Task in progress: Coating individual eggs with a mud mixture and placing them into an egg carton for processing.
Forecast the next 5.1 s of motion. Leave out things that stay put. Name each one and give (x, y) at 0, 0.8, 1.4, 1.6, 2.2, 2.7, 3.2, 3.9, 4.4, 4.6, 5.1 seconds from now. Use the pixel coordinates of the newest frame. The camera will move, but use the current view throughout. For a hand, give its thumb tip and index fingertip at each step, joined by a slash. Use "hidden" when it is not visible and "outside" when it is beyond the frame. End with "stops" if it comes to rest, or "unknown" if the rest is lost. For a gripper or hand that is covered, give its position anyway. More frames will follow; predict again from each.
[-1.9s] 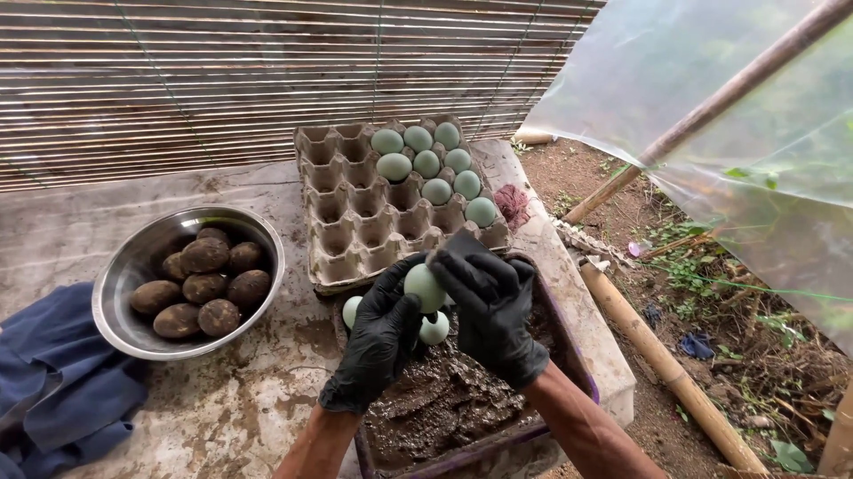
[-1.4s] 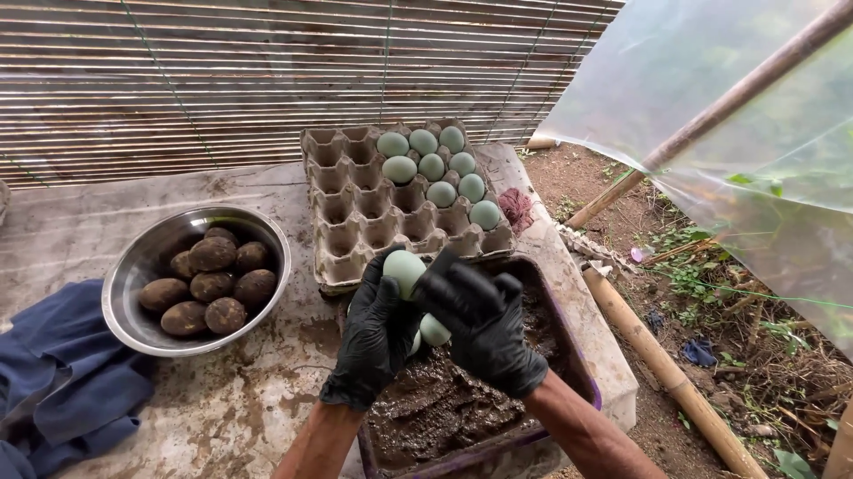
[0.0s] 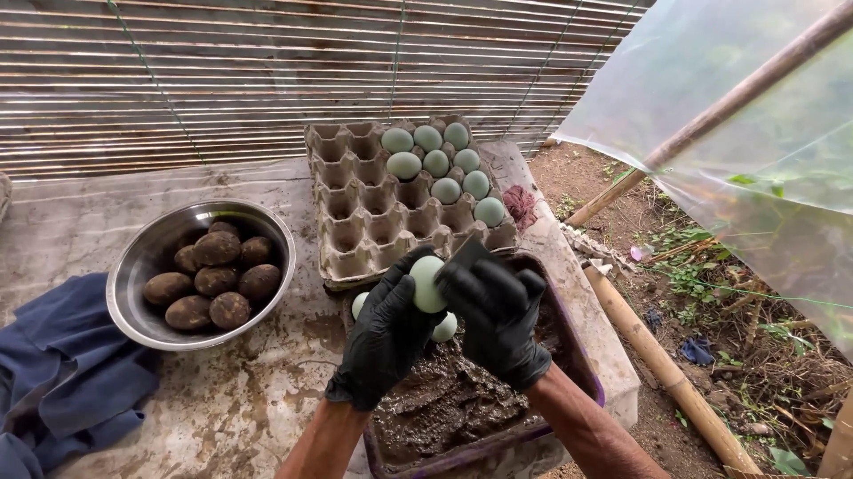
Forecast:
pale green duck egg: (429, 283) (431, 286) (430, 282) (439, 295) (423, 276) (427, 278) (440, 299) (429, 282) stops
dark sandpaper piece: (464, 258) (460, 276) (453, 281) (469, 258) (443, 285) (453, 286) (455, 254) (456, 256) (451, 276) (451, 272) (459, 272)
left hand: (410, 278)/(427, 248) (418, 273)/(429, 247) (420, 279)/(433, 253) (419, 282)/(435, 251) (415, 265)/(426, 250) (413, 275)/(427, 248) (437, 298)/(441, 267) (417, 277)/(432, 245) (416, 273)/(421, 259) (412, 273)/(419, 256) (410, 270)/(423, 265)
right hand: (465, 296)/(441, 286) (476, 322)/(434, 315) (459, 323)/(425, 310) (481, 297)/(452, 269) (459, 320)/(422, 320) (459, 325)/(420, 320) (479, 290)/(434, 271) (467, 296)/(431, 273) (439, 317)/(426, 307) (445, 311)/(430, 300) (445, 324)/(435, 302)

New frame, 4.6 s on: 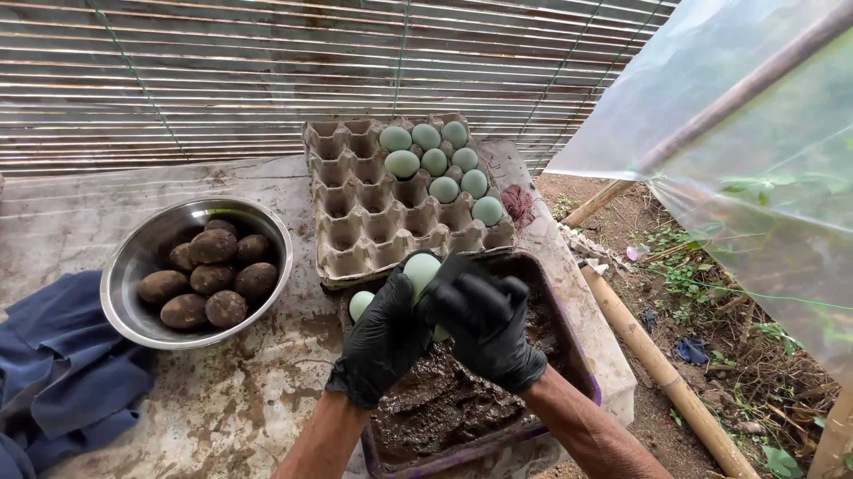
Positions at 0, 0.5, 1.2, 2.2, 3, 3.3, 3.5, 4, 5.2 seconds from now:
dark sandpaper piece: (449, 273) (457, 273) (481, 260) (454, 273) (452, 273) (451, 269) (454, 271) (457, 258) (463, 257)
left hand: (411, 273)/(418, 257) (408, 271)/(421, 265) (411, 273)/(429, 266) (415, 269)/(425, 258) (415, 277)/(428, 252) (416, 278)/(430, 253) (426, 281)/(440, 253) (414, 279)/(429, 251) (402, 280)/(418, 243)
right hand: (443, 312)/(429, 300) (443, 325)/(433, 303) (459, 311)/(442, 292) (449, 317)/(423, 304) (475, 319)/(432, 309) (466, 304)/(430, 290) (479, 315)/(431, 301) (471, 294)/(441, 273) (482, 293)/(445, 273)

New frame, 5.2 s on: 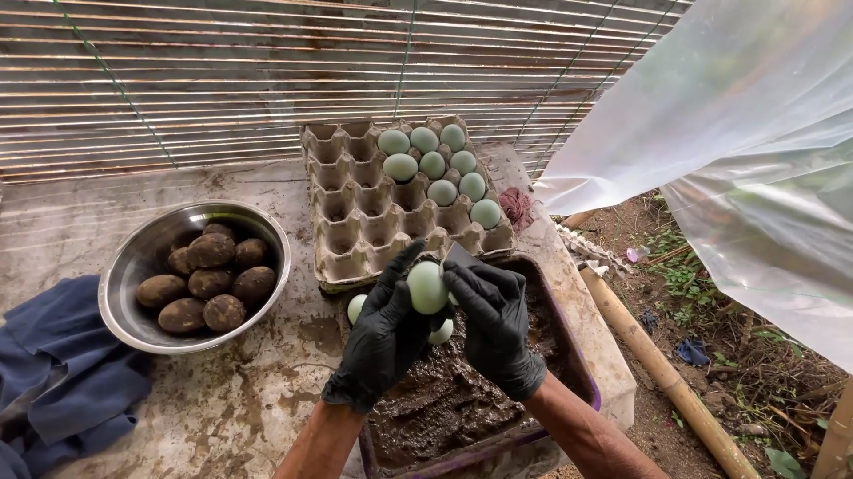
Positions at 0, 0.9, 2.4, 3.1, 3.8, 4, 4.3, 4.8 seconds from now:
dark sandpaper piece: (460, 259) (446, 274) (455, 283) (471, 256) (459, 262) (460, 258) stops
left hand: (399, 283)/(415, 245) (402, 270)/(414, 249) (405, 279)/(417, 257) (405, 277)/(422, 263) (406, 277)/(421, 252) (397, 272)/(414, 252) (409, 278)/(421, 250) (421, 286)/(434, 256)
right hand: (478, 296)/(441, 276) (469, 319)/(423, 309) (445, 326)/(416, 315) (472, 299)/(449, 277) (470, 312)/(432, 290) (463, 298)/(433, 283) (473, 303)/(440, 283) (464, 288)/(454, 270)

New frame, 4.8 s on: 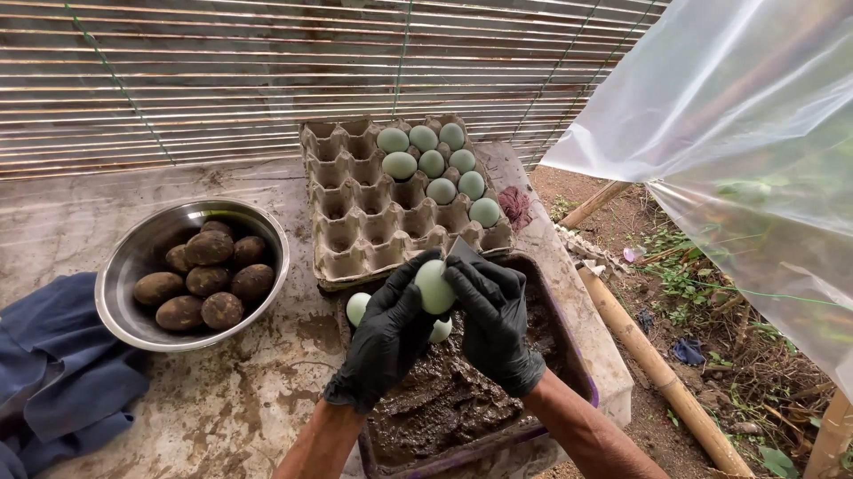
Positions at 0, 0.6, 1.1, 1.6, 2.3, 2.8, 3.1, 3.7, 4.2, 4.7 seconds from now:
pale green duck egg: (435, 286) (423, 277) (434, 290) (423, 283) (420, 281) (420, 282) (422, 283) (427, 290) (413, 273) (412, 278)
dark sandpaper piece: (462, 254) (444, 274) (456, 250) (467, 256) (466, 267) (466, 268) (467, 262) (449, 253) (429, 289) (445, 256)
left hand: (420, 285)/(433, 255) (413, 278)/(426, 249) (415, 277)/(431, 257) (410, 274)/(420, 244) (405, 272)/(411, 246) (401, 276)/(409, 248) (405, 278)/(414, 248) (409, 276)/(424, 255) (403, 266)/(416, 249) (401, 272)/(405, 246)
right hand: (464, 287)/(454, 269) (446, 324)/(413, 308) (467, 286)/(435, 262) (470, 299)/(431, 281) (461, 313)/(429, 299) (465, 312)/(429, 303) (466, 303)/(429, 291) (434, 303)/(429, 270) (424, 350)/(409, 327) (437, 307)/(428, 276)

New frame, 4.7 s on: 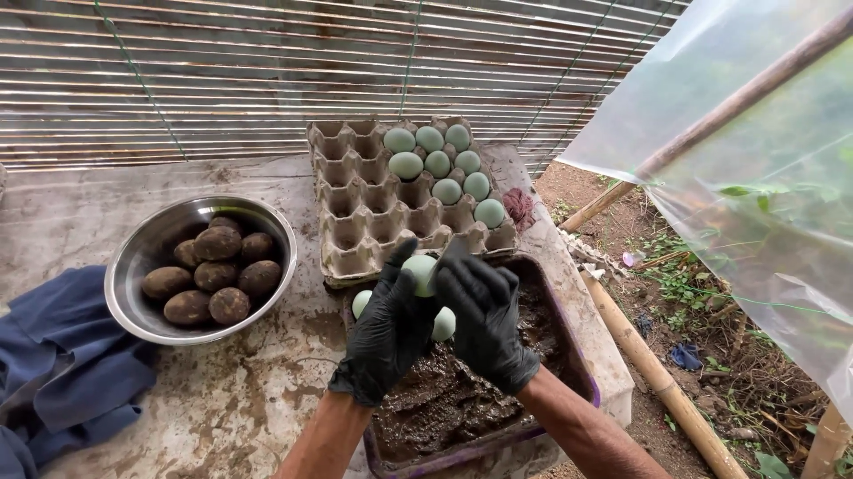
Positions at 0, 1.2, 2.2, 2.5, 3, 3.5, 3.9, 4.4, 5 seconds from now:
pale green duck egg: (420, 275) (425, 277) (421, 279) (427, 279) (435, 283) (431, 282) (417, 272) (435, 280) (445, 300)
dark sandpaper piece: (453, 254) (440, 280) (451, 267) (451, 273) (446, 256) (455, 261) (438, 277) (453, 252) (444, 271)
left hand: (410, 270)/(414, 244) (418, 267)/(446, 264) (411, 271)/(420, 256) (417, 275)/(420, 251) (420, 281)/(424, 253) (416, 275)/(423, 253) (402, 267)/(407, 242) (427, 286)/(422, 246) (438, 291)/(441, 258)
right hand: (444, 304)/(436, 274) (466, 317)/(423, 321) (480, 297)/(442, 294) (477, 297)/(441, 292) (463, 285)/(436, 272) (477, 288)/(446, 274) (473, 307)/(425, 298) (488, 285)/(447, 261) (476, 301)/(436, 286)

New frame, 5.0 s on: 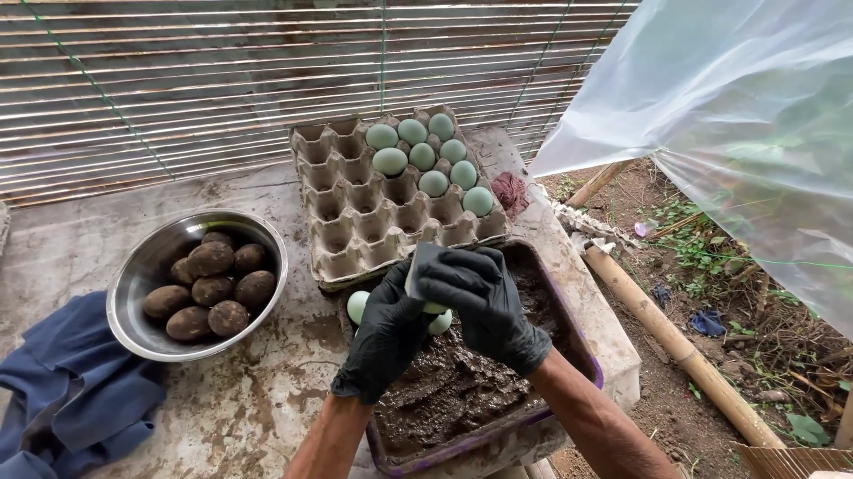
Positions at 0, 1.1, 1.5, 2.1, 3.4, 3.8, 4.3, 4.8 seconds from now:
pale green duck egg: (429, 295) (470, 293) (470, 300) (466, 307) (446, 315) stops
dark sandpaper piece: (424, 267) (502, 226) (492, 234) (504, 220) (539, 212) (538, 205) (422, 210) (404, 256)
pale green duck egg: (389, 161) (389, 161) (389, 161) (389, 161) (388, 155) (398, 148) (397, 229) (388, 244)
left hand: (423, 287)/(426, 253) (488, 314)/(482, 269) (479, 323)/(485, 290) (487, 321)/(488, 289) (433, 152)/(425, 121) (420, 156)/(407, 118) (378, 220)/(387, 199) (376, 236)/(387, 215)
right hand: (458, 295)/(418, 283) (529, 231)/(513, 212) (520, 236)/(498, 219) (534, 234)/(516, 209) (543, 242)/(550, 200) (528, 233)/(523, 214) (442, 244)/(428, 196) (420, 282)/(390, 273)

